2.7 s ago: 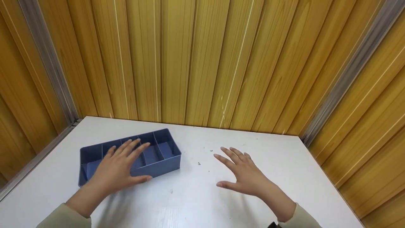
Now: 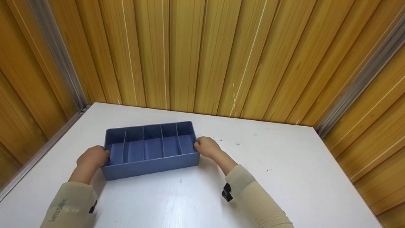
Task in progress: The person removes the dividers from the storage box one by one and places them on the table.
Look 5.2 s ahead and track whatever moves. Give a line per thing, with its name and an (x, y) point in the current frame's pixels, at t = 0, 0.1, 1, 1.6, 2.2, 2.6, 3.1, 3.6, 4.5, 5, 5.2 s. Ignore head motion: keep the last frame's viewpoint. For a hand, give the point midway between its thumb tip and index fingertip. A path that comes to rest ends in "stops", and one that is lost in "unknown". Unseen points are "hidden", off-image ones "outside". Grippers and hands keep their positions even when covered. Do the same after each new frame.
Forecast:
blue plastic storage box: hidden (152, 150) (162, 150) (167, 150) (174, 150) (179, 150) (185, 149) (192, 149) (200, 149) (204, 149) (205, 149)

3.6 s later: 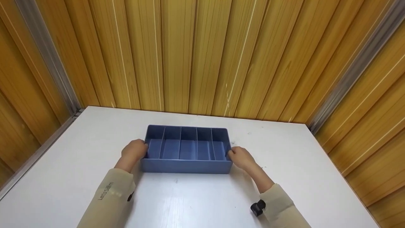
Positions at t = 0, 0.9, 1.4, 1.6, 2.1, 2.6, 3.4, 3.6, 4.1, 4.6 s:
blue plastic storage box: (187, 149) (195, 149) (199, 149) (200, 149) (204, 150) (207, 150) stops
left hand: (148, 148) (156, 148) (159, 148) (160, 148) (165, 148) (168, 148) stops
right hand: (235, 156) (243, 158) (245, 158) (247, 158) (251, 159) (255, 158) (256, 158) (256, 158) (253, 154) (237, 152)

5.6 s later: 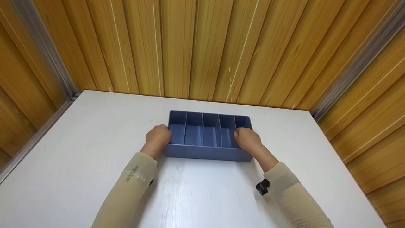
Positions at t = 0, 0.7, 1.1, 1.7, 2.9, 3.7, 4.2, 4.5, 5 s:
blue plastic divider: (236, 132) (236, 130) (236, 129) (235, 129) (236, 129) (238, 128) (240, 128) stops
right hand: (240, 138) (241, 135) (241, 134) (242, 132) (243, 130) (246, 128) (247, 127) (248, 126) (249, 123)

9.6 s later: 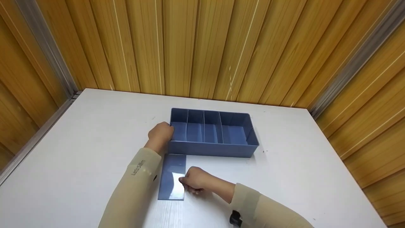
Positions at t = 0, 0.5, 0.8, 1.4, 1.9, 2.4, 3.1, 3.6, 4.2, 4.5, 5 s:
right hand: (188, 187) (188, 187) (189, 190) (207, 167) (227, 140) (226, 137) (226, 138) (226, 137) (228, 135) (228, 133) (229, 130)

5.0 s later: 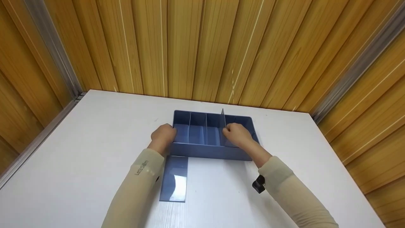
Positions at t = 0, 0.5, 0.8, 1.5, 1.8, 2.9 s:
right hand: (231, 134) (232, 131) (232, 129) (231, 124) (231, 124) (230, 132)

